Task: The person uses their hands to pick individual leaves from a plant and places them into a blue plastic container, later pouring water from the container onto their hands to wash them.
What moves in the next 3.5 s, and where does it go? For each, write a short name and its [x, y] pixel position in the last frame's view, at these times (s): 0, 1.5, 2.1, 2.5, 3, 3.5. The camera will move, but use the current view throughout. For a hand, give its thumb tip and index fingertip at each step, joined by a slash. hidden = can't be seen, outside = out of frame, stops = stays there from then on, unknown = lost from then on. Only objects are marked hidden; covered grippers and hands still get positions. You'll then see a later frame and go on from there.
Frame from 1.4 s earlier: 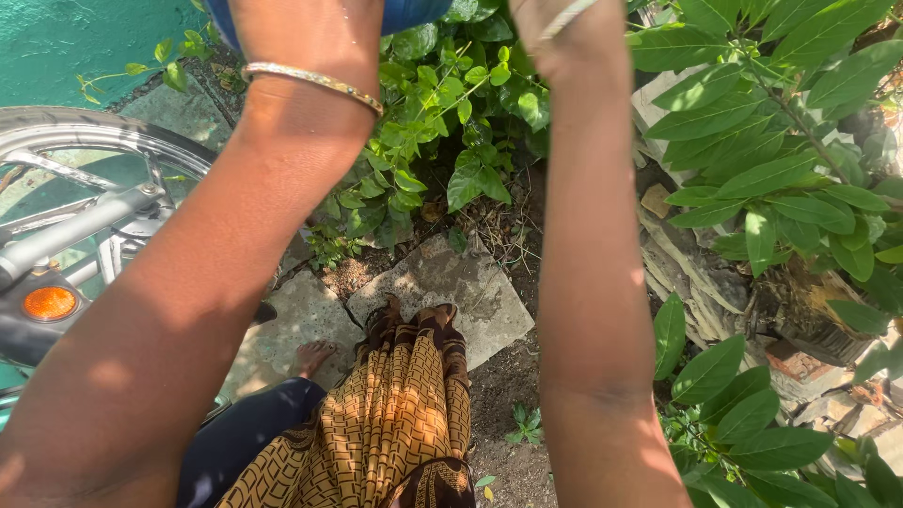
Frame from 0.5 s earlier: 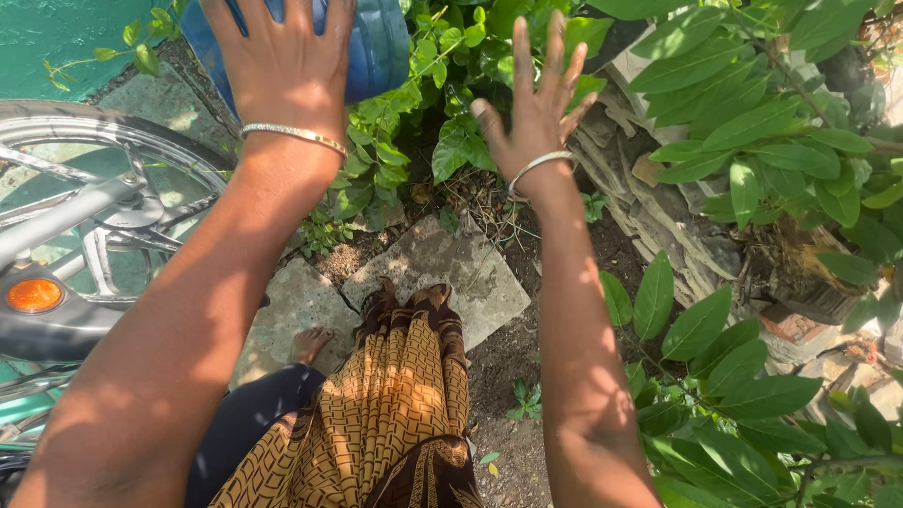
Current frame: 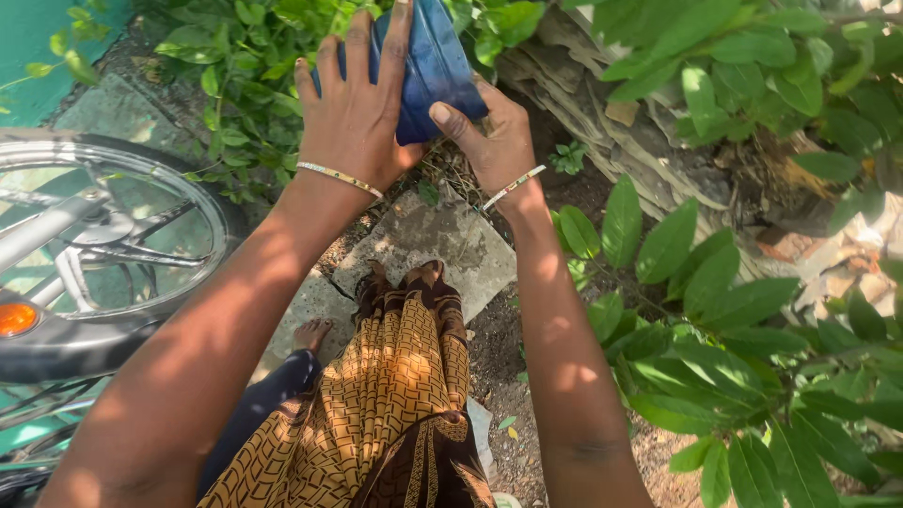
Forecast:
blue ribbed plastic container: [412, 73] [599, 505] outside outside outside outside
left hand: [415, 148]/[396, 1] [502, 484]/[607, 426] outside outside outside outside
right hand: [432, 109]/[438, 71] outside outside outside outside outside

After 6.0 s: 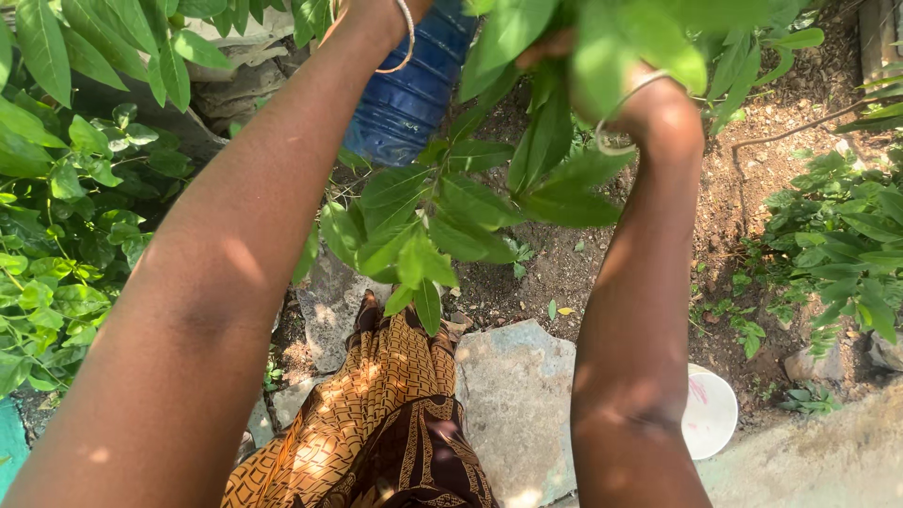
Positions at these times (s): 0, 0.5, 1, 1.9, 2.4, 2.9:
blue ribbed plastic container: hidden [363, 112] [341, 129] [361, 150] hidden hidden
right hand: [590, 82]/[554, 28] outside [572, 3]/outside [557, 15]/outside outside outside

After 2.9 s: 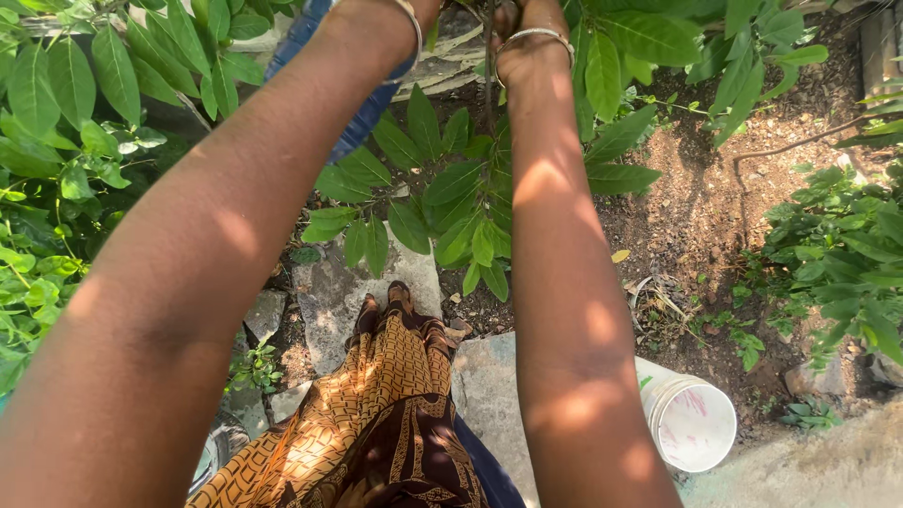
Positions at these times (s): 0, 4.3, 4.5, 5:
blue ribbed plastic container: hidden [422, 100] [415, 96] [382, 133]
right hand: outside [516, 0]/outside [512, 0]/outside [492, 42]/[489, 32]

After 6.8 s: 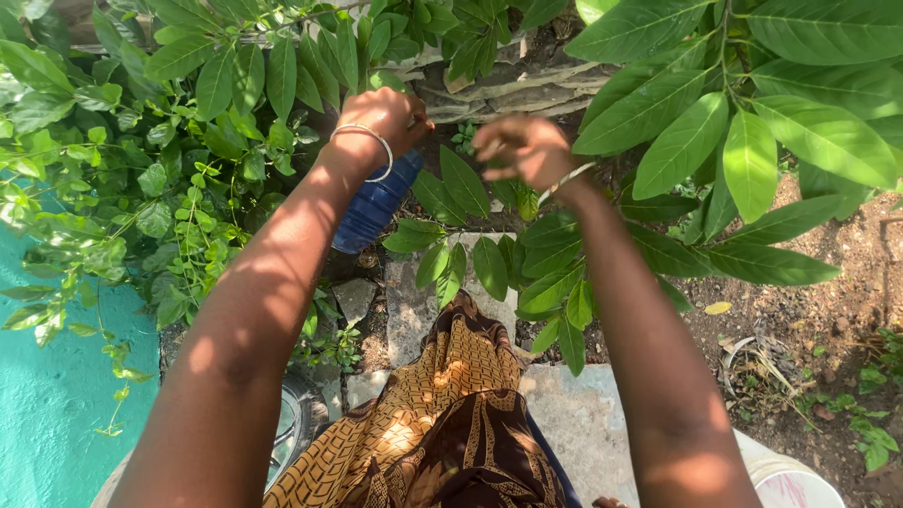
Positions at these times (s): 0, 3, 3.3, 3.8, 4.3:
blue ribbed plastic container: [375, 198] [430, 62] [424, 85] [412, 84] [445, 85]
left hand: [424, 127]/[415, 122] outside outside outside outside
right hand: [497, 146]/[490, 133] outside outside outside outside

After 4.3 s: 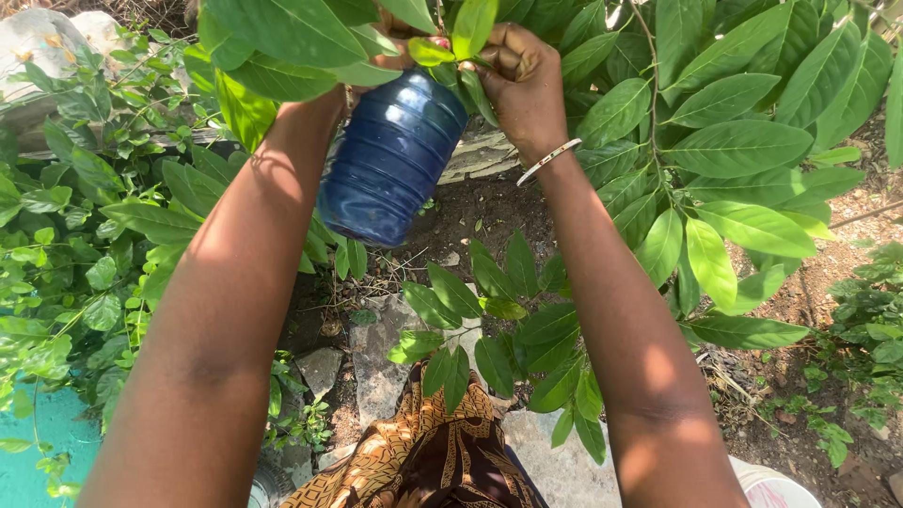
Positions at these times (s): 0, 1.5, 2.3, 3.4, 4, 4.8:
blue ribbed plastic container: [392, 155] [380, 174] [387, 173] [379, 170] [387, 171] [368, 154]
left hand: [415, 41]/[426, 32] [422, 65]/[434, 59] [428, 68]/[439, 59] [428, 71]/[430, 71] [442, 79]/[432, 80] [413, 47]/[406, 55]
right hand: [469, 67]/[465, 37] [496, 90]/[473, 75] [460, 91]/[457, 90] [457, 104]/[467, 78] [476, 107]/[473, 97] [491, 92]/[474, 78]

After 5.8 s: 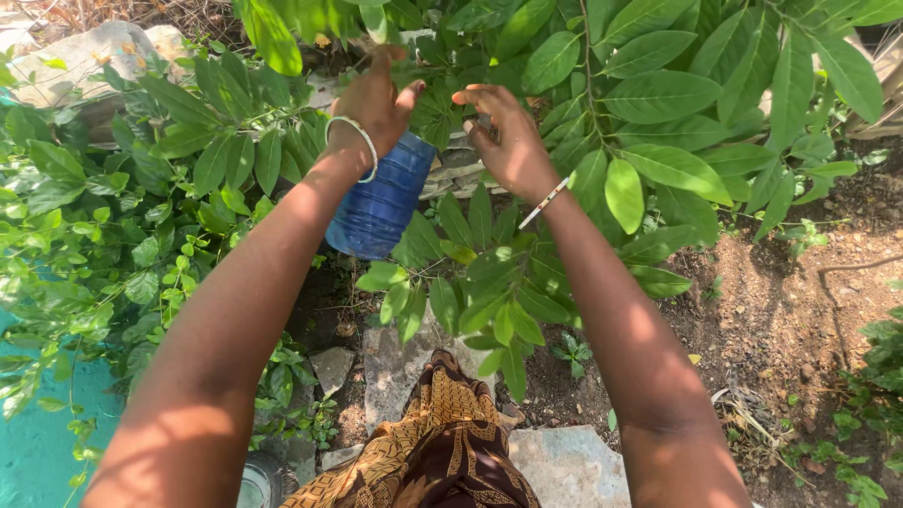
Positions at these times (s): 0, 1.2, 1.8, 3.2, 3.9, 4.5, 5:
blue ribbed plastic container: [381, 195] [470, 191] [539, 196] [722, 262] [693, 345] [739, 454] outside
left hand: [418, 86]/[396, 53] [543, 58]/[535, 21] [638, 49]/[620, 49] [673, 277]/[744, 220] [633, 392]/[699, 324] [674, 482]/[743, 421] outside
right hand: [468, 132]/[458, 94] [564, 101]/[597, 27] [632, 198]/[611, 150] [706, 289]/[721, 276] [677, 379]/[684, 355] [727, 475]/[731, 457] outside

